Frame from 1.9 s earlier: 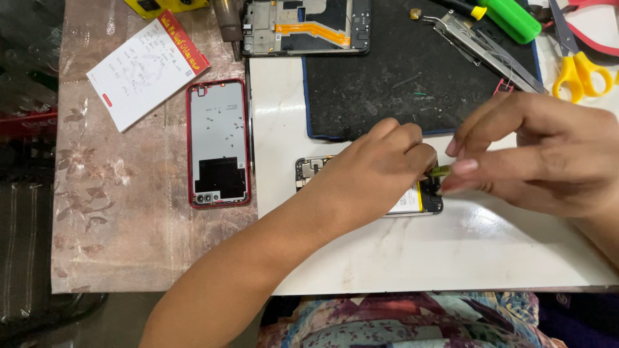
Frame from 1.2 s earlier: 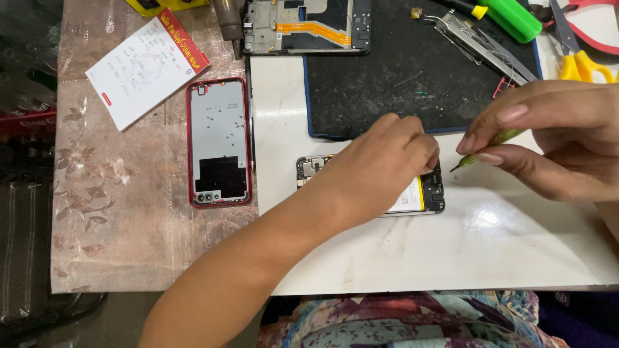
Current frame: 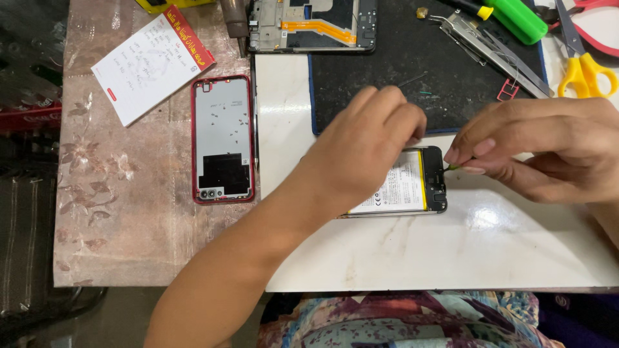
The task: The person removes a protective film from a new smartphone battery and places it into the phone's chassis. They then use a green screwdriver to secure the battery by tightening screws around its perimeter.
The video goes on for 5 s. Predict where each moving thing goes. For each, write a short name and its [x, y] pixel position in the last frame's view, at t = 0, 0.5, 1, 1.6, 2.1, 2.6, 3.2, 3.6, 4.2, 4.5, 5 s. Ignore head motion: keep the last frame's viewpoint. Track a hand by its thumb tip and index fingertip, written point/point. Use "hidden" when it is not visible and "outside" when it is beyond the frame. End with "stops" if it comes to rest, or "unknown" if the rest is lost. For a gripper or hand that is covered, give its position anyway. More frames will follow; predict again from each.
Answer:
green precision screwdriver: [458, 162] [461, 167] [481, 166] [475, 166] [467, 171] [464, 166] [467, 170] [466, 164] [464, 164] [464, 171] [466, 168]
left hand: [401, 140]/[410, 131] [189, 116]/[200, 115] [410, 122]/[400, 115] [460, 174]/[481, 153] [471, 185]/[465, 165] [460, 176]/[472, 160] [465, 186]/[475, 168] [470, 188]/[474, 144] [467, 185]/[470, 151] [466, 188]/[471, 152] [437, 180]/[440, 166]
right hand: [469, 162]/[480, 140] [482, 163]/[481, 157] [481, 193]/[495, 173] [480, 179]/[488, 152] [473, 207]/[477, 170] [486, 186]/[477, 161] [488, 205]/[477, 174] [492, 172]/[483, 155] [497, 169]/[484, 153] [472, 199]/[478, 173] [483, 187]/[479, 168]

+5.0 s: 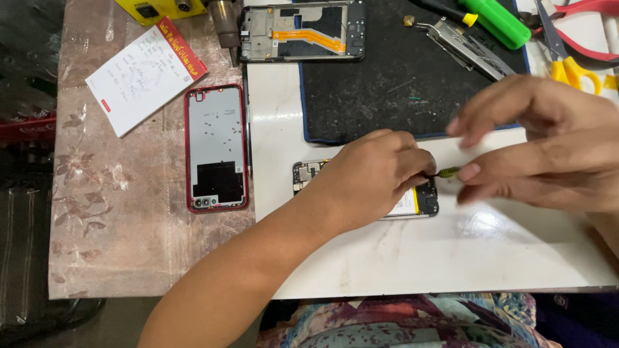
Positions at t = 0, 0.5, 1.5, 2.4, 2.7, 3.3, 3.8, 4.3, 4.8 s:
green precision screwdriver: [452, 172] [451, 171] [458, 165] [496, 152] [484, 159] [485, 159] [460, 178] stops
left hand: [426, 184]/[429, 170] [424, 181]/[425, 171] [424, 180]/[424, 174] [422, 175]/[422, 166] [427, 172]/[428, 169] [425, 175]/[430, 168] [351, 121]/[362, 111] [200, 116]/[211, 115] [435, 170]/[434, 151]
right hand: [469, 190]/[463, 172] [478, 179]/[463, 172] [477, 158]/[475, 151] [515, 155]/[529, 121] [501, 157]/[507, 133] [499, 156]/[505, 135] [485, 174]/[479, 167] stops

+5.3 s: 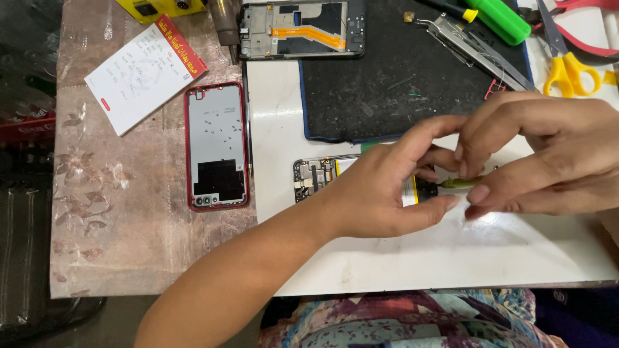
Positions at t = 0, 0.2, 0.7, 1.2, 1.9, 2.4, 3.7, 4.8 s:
green precision screwdriver: [466, 182] [459, 180] [449, 182] [455, 182] [446, 181] [454, 179] [441, 171] [445, 166]
left hand: [448, 201]/[458, 127] [448, 190]/[464, 118] [448, 190]/[457, 133] [457, 193]/[466, 113] [447, 194]/[465, 108] [436, 237]/[455, 121] [415, 176]/[425, 167] [421, 173]/[422, 163]
right hand: [487, 210]/[481, 197] [479, 208]/[474, 191] [488, 194]/[467, 197] [486, 201]/[471, 199] [495, 187]/[468, 197] [491, 185]/[474, 190] [469, 183]/[454, 164] [458, 169]/[450, 138]

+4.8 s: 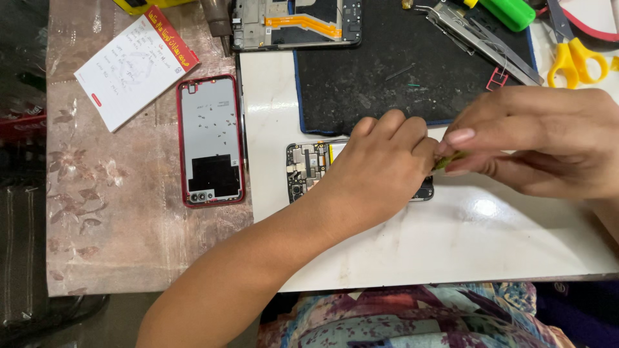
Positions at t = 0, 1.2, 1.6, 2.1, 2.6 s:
green precision screwdriver: [450, 159] [532, 111] [535, 115] [472, 142] [442, 158]
left hand: [424, 165]/[425, 156] [428, 157]/[436, 151] [199, 99]/[208, 104] [386, 203]/[388, 137] [411, 211]/[416, 142]
right hand: [463, 161]/[455, 129] [522, 124]/[559, 52] [522, 125]/[530, 98] [473, 157]/[472, 115] [451, 161]/[451, 131]

